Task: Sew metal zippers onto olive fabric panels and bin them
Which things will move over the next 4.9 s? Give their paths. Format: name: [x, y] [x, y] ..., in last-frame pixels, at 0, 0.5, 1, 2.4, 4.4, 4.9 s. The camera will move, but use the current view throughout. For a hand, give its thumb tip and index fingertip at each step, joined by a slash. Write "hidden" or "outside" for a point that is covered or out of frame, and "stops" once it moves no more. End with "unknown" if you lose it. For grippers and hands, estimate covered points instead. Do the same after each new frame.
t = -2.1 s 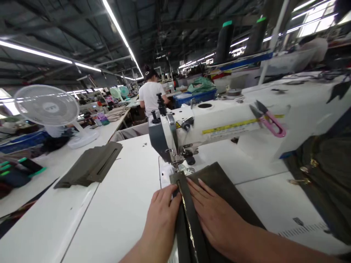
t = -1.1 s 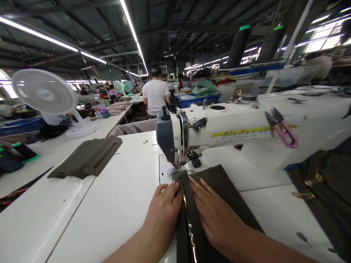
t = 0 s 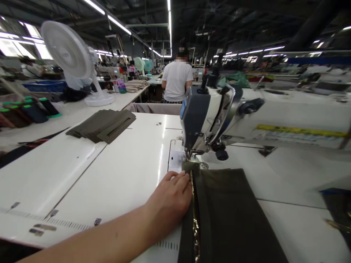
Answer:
olive fabric panel with metal zipper: [225, 219] [224, 221] [223, 222] [218, 208] [217, 184] [217, 184]
left hand: [189, 190]/[194, 185] [189, 191]/[194, 185] [188, 190]/[195, 186] [188, 181]/[195, 178] unknown

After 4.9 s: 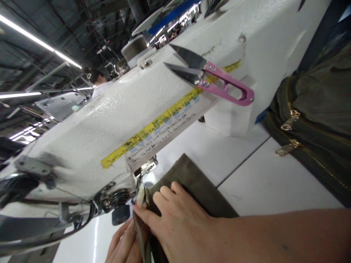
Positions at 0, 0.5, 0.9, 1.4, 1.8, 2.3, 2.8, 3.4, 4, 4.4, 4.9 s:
olive fabric panel with metal zipper: [182, 213] [182, 218] [184, 241] [187, 240] [187, 243] [186, 242] [185, 240] [187, 243] [185, 242] [185, 252] [185, 251]
right hand: [152, 240]/[137, 208] [160, 232]/[150, 216] [169, 232]/[143, 225] [171, 238]/[144, 225] [172, 238]/[148, 223] [170, 239]/[147, 221] [168, 241]/[144, 223] [166, 240]/[144, 227] [164, 240]/[144, 226] [140, 189]/[144, 191] [144, 179]/[155, 192]

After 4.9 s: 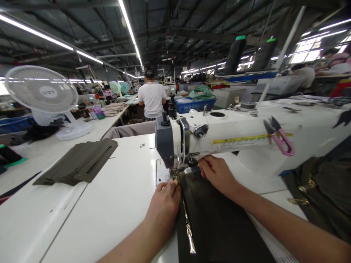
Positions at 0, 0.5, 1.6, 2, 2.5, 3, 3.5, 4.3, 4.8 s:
olive fabric panel with metal zipper: [211, 212] [210, 211] [215, 219] [215, 216] [211, 201] [207, 189] [202, 181] [202, 178] [200, 177]
left hand: [177, 195]/[183, 189] [178, 196]/[183, 190] [177, 214]/[185, 210] [180, 213]/[184, 208] [180, 206]/[185, 199] [181, 195]/[184, 192] [180, 188]/[183, 186] [176, 194]/[182, 189] [175, 192]/[179, 190]
right hand: [199, 160]/[201, 171] [197, 159]/[199, 170] outside outside/[186, 262] [197, 247]/[185, 239] [191, 221]/[182, 220] [185, 205]/[182, 209] [190, 197]/[180, 195] [184, 189]/[183, 190]

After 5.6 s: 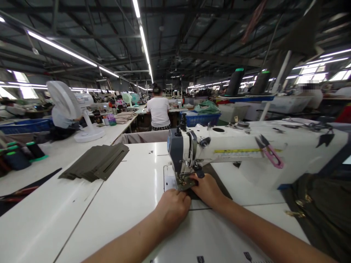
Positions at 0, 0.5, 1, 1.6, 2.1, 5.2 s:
olive fabric panel with metal zipper: [203, 184] [202, 182] [202, 179] [203, 184] [205, 180] [213, 199]
left hand: [187, 200]/[186, 206] [185, 198]/[188, 203] [185, 197]/[187, 202] [182, 203]/[188, 203] [183, 199]/[187, 198] [214, 232]/[221, 218]

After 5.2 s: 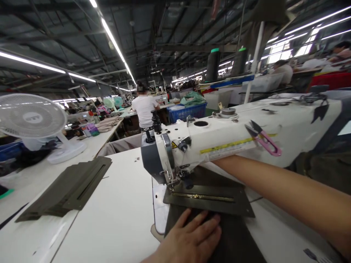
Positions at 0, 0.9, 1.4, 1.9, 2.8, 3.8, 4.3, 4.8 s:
olive fabric panel with metal zipper: [210, 208] [214, 214] [207, 210] [208, 210] [211, 208] [205, 205] [207, 204] [208, 206]
left hand: [217, 256]/[222, 233] [191, 225]/[197, 223] [167, 200]/[172, 199] [170, 203]/[174, 203] [173, 203]/[174, 203] [169, 197]/[170, 201] stops

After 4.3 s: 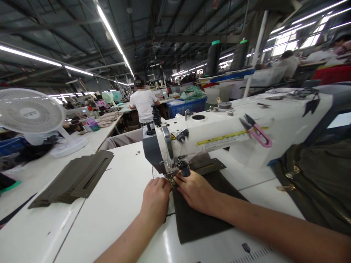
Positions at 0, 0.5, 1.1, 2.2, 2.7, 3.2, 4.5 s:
olive fabric panel with metal zipper: [203, 191] [204, 193] [192, 226] [207, 199] [209, 213] [210, 211] [211, 217]
left hand: [168, 186]/[170, 189] [167, 186]/[170, 188] [174, 217]/[182, 208] [172, 200]/[175, 204] [173, 208]/[180, 203] [174, 206]/[178, 206] [175, 202]/[182, 195]
right hand: [180, 188]/[175, 185] [183, 186]/[178, 178] [213, 262]/[202, 249] unknown

